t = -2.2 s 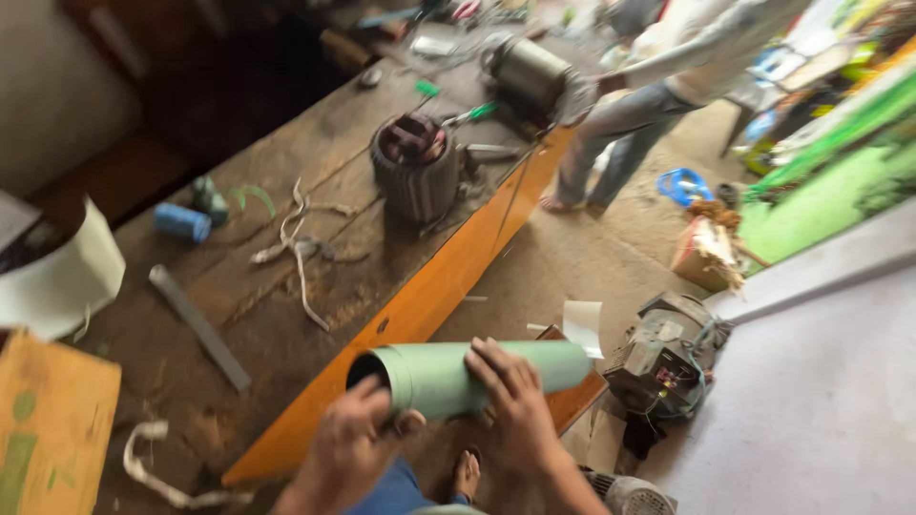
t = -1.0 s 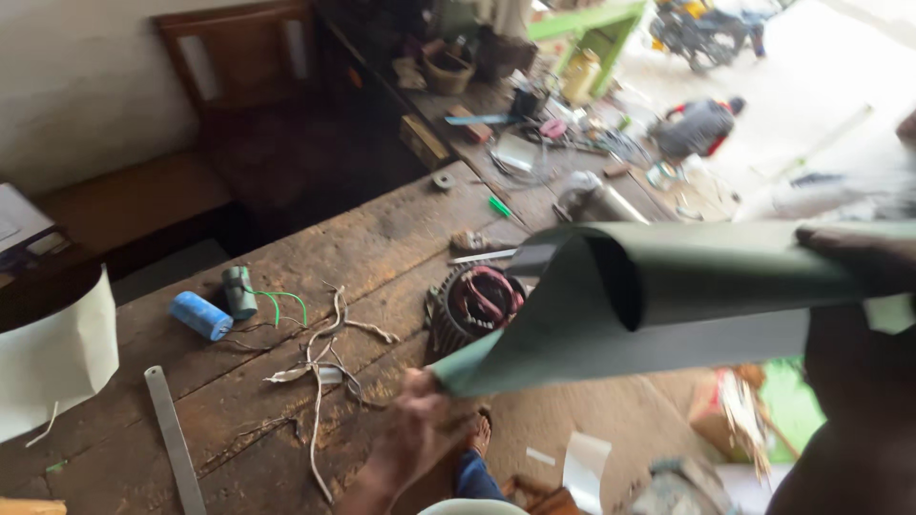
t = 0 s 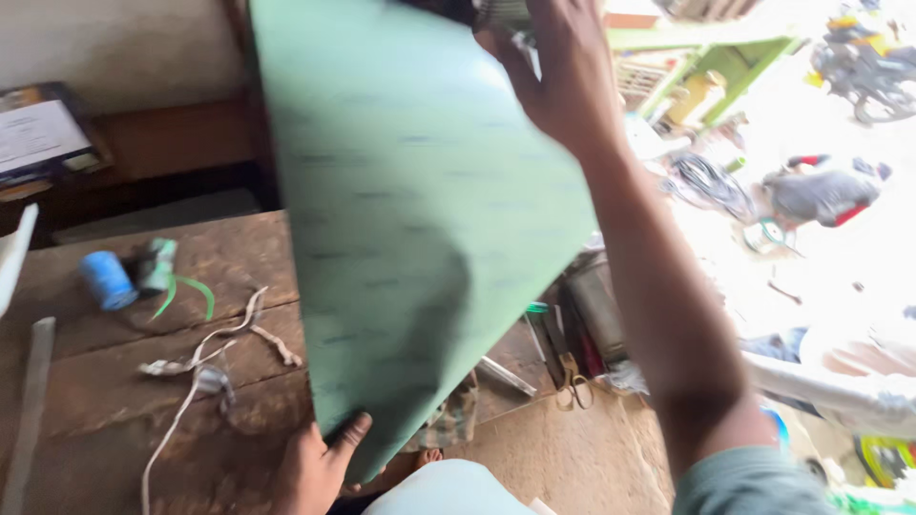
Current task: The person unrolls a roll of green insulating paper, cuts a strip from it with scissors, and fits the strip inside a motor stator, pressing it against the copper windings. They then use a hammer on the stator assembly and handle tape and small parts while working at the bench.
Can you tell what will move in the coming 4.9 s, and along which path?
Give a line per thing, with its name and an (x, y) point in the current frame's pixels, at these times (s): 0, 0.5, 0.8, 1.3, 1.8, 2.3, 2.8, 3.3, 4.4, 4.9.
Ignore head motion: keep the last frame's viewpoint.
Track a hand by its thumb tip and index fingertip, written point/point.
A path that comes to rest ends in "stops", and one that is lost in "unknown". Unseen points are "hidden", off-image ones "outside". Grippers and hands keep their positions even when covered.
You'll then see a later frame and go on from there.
roll of green insulating paper: (422, 200) (440, 299) (443, 266) (447, 263) (452, 266) (466, 274) (470, 272) (466, 273) (455, 290) (447, 284)
large metal scissors: (567, 365) (562, 376) (561, 369) (466, 407) (453, 415) (456, 407) (460, 364) (440, 351) (436, 383) (437, 392)
left hand: (364, 419)/(355, 420) (374, 389)/(372, 380) (397, 345)/(393, 324) (406, 337)/(404, 316) (399, 344)/(387, 312) (419, 367)/(401, 325) (421, 349)/(399, 308) (407, 332)/(381, 300) (395, 362)/(365, 311) (387, 362)/(366, 324)

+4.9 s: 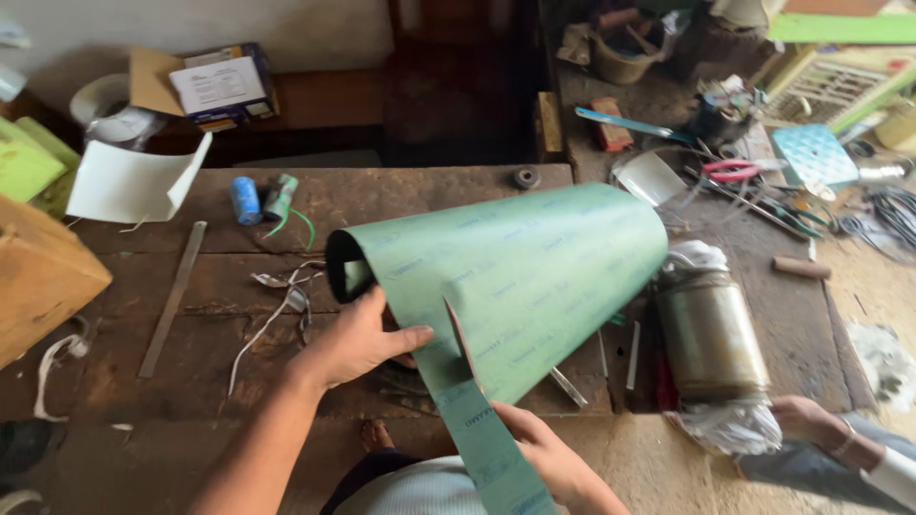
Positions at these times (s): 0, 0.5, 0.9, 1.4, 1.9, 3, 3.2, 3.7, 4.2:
roll of green insulating paper: (508, 272) (507, 281) (491, 285) (518, 286) (513, 289) (549, 297) (540, 298) (545, 302) (555, 311)
large metal scissors: (475, 379) (478, 382) (478, 404) (482, 401) (472, 389) (463, 365) (456, 363) (434, 338) (642, 399)
long curled green paper strip: hidden hidden hidden hidden hidden hidden hidden (433, 427) (529, 436)
left hand: (428, 333)/(422, 294) (425, 328)/(419, 288) (402, 301)/(400, 279) (413, 322)/(409, 294) (409, 335)/(408, 303) (406, 313)/(398, 261) (403, 312)/(400, 262) (398, 319)/(416, 310) (483, 350)/(483, 347)
right hand: (489, 442)/(471, 414) (490, 434)/(477, 415) (482, 461)/(477, 452) (483, 450)/(480, 445) (483, 436)/(479, 428) (471, 412)/(456, 395) (462, 406)/(464, 400) (443, 380)/(450, 386) (619, 411)/(619, 413)

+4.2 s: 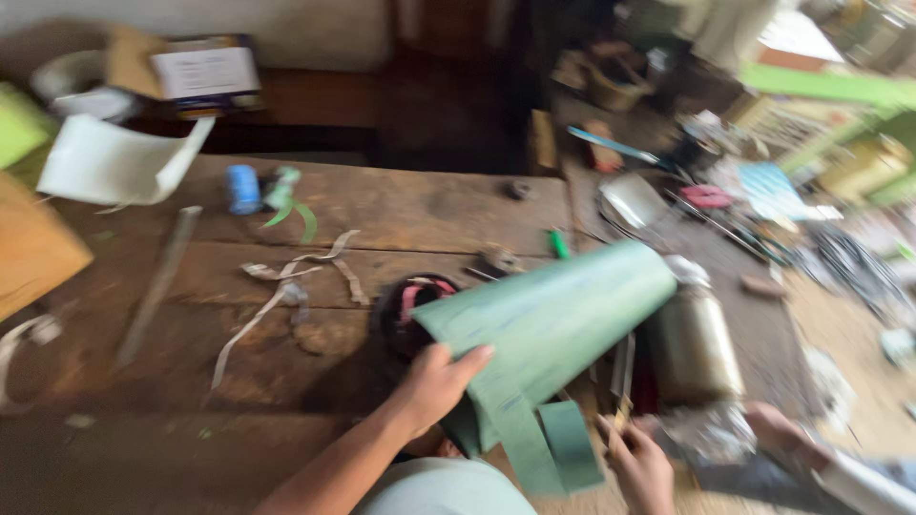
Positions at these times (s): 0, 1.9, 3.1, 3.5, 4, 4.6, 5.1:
roll of green insulating paper: (551, 318) (133, 246) stops
large metal scissors: (623, 408) (584, 340) stops
long curled green paper strip: (527, 436) (611, 202) (460, 231) (467, 236) (427, 248) (417, 252) (417, 267)
left hand: (485, 351)/(482, 350) (310, 337)/(305, 278) (397, 347)/(406, 338) (390, 359)/(403, 344) (390, 355)/(403, 342) (395, 351)/(401, 327) (403, 345)/(409, 329)
right hand: (602, 419)/(601, 422) (608, 273)/(609, 248) (479, 360)/(455, 337) (483, 376)/(457, 346) (476, 370)/(454, 342) (480, 332)/(492, 336) (506, 322)/(516, 331)

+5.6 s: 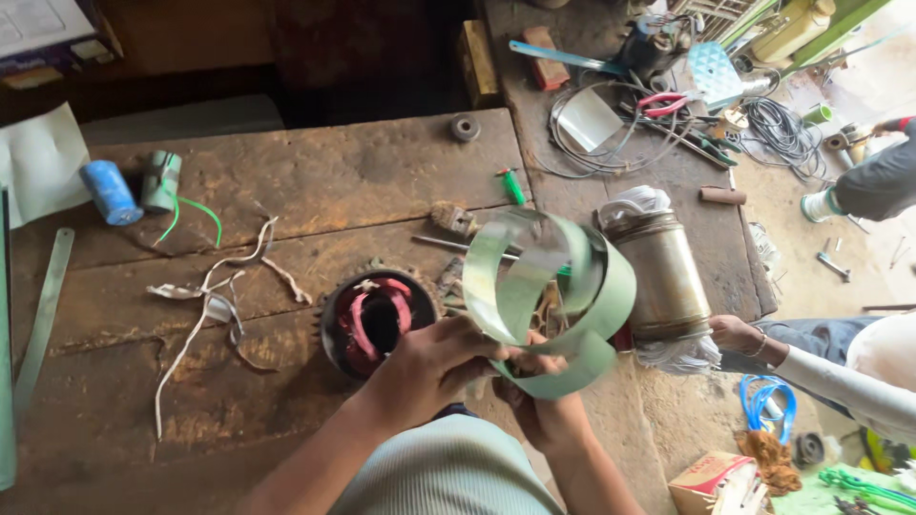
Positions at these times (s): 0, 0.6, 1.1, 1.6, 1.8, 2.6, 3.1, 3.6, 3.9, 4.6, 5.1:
large metal scissors: (548, 292) (548, 292) (548, 292) (551, 315) (543, 300) (579, 351) (588, 299) (589, 285) (594, 288) (585, 326) (591, 362)
long curled green paper strip: (551, 300) (619, 253) (594, 275) (538, 268) (544, 242) (555, 219) (578, 218) (571, 229) (571, 237) stops
short green paper piece: hidden hidden hidden hidden hidden hidden hidden hidden (536, 263) (517, 305) (556, 331)
left hand: (485, 368)/(499, 341) (537, 327)/(516, 315) (521, 267)/(517, 259) (503, 272)/(505, 295) (505, 250)/(512, 261) (526, 227)/(536, 232) (548, 216)/(560, 228) (540, 228)/(548, 240) (550, 265)/(547, 279) (521, 265)/(527, 279) (573, 313)/(564, 326)
right hand: (525, 350)/(512, 341) (631, 274)/(583, 280) (588, 293)/(579, 282) (535, 327)/(545, 299) (540, 326)/(549, 318) (589, 372)/(563, 385) (582, 323)/(567, 342) (591, 301)/(570, 325) (589, 312)/(568, 324) (602, 325)/(569, 353) (618, 430)/(598, 395)

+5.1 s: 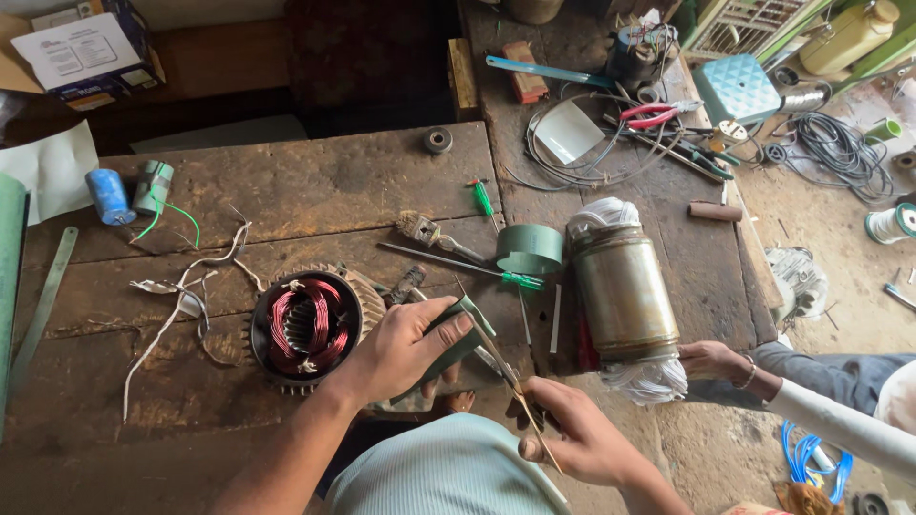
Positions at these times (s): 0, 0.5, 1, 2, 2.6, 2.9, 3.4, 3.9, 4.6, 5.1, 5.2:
large metal scissors: (511, 376) (518, 386) (512, 391) (502, 335) (505, 326) (489, 390) (488, 381) (487, 370) (492, 350) (504, 349) (502, 353)
short green paper piece: (455, 339) (452, 353) (453, 373) (463, 335) (462, 316) (429, 253) (439, 251) (440, 249) (465, 291) (480, 313) (479, 317)
left hand: (467, 321)/(472, 336) (474, 334)/(471, 355) (474, 355)/(478, 374) (450, 286)/(443, 313) (454, 301)/(452, 306) (422, 239)/(418, 247) (431, 233)/(427, 233) (433, 231)/(429, 233) (461, 273)/(455, 265) (475, 296)/(469, 289) (474, 297)/(467, 288)
right hand: (521, 450)/(525, 414) (529, 460)/(539, 425) (509, 452)/(539, 426) (475, 384)/(476, 373) (476, 376)/(482, 368) (496, 442)/(477, 413) (482, 449)/(477, 419) (477, 431)/(490, 427) (480, 398)/(475, 400) (499, 405)/(475, 357) (486, 409)/(472, 375)

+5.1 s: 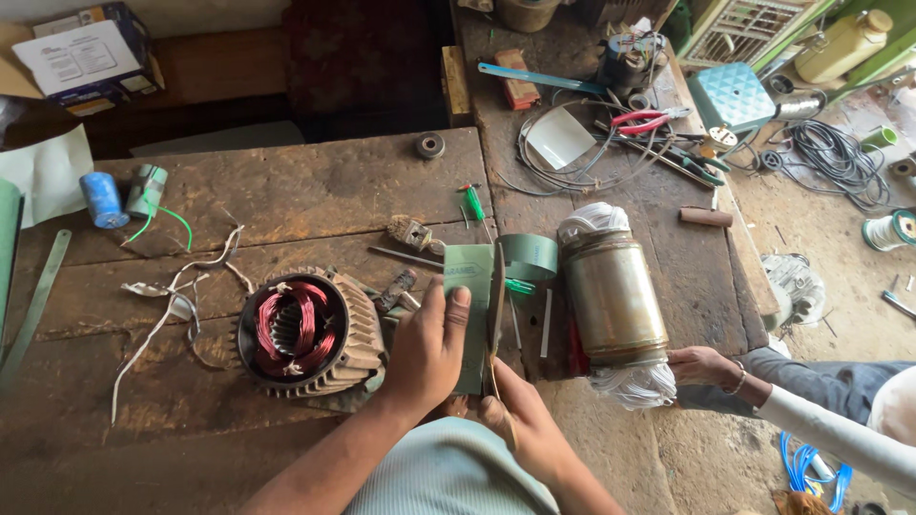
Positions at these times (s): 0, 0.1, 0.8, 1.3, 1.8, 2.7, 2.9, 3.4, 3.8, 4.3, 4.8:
large metal scissors: (492, 351) (491, 354) (508, 344) (526, 359) (530, 336) (502, 383) (508, 397) (528, 343) (454, 334) (454, 334) hidden
short green paper piece: (469, 315) (469, 318) (472, 340) (448, 346) (489, 351) (427, 385) (407, 394) (433, 429) (309, 341) (254, 312) (281, 301)
left hand: (465, 297)/(459, 291) (463, 299)/(457, 290) (473, 318)/(467, 308) (455, 324)/(457, 331) (470, 331)/(460, 324) (457, 336)/(456, 338) (451, 352)/(456, 349) (432, 420)/(424, 418) (342, 412)/(338, 413) (249, 308)/(257, 289) (274, 297)/(275, 293)
right hand: (487, 407)/(466, 359) (474, 411)/(462, 377) (513, 395)/(499, 394) (533, 412)/(544, 417) (505, 387)/(497, 379) (493, 448)/(524, 423) (508, 457)/(541, 434) (539, 366)/(546, 355) (392, 350)/(385, 337) (305, 291)/(296, 280) (300, 297)/(298, 285)

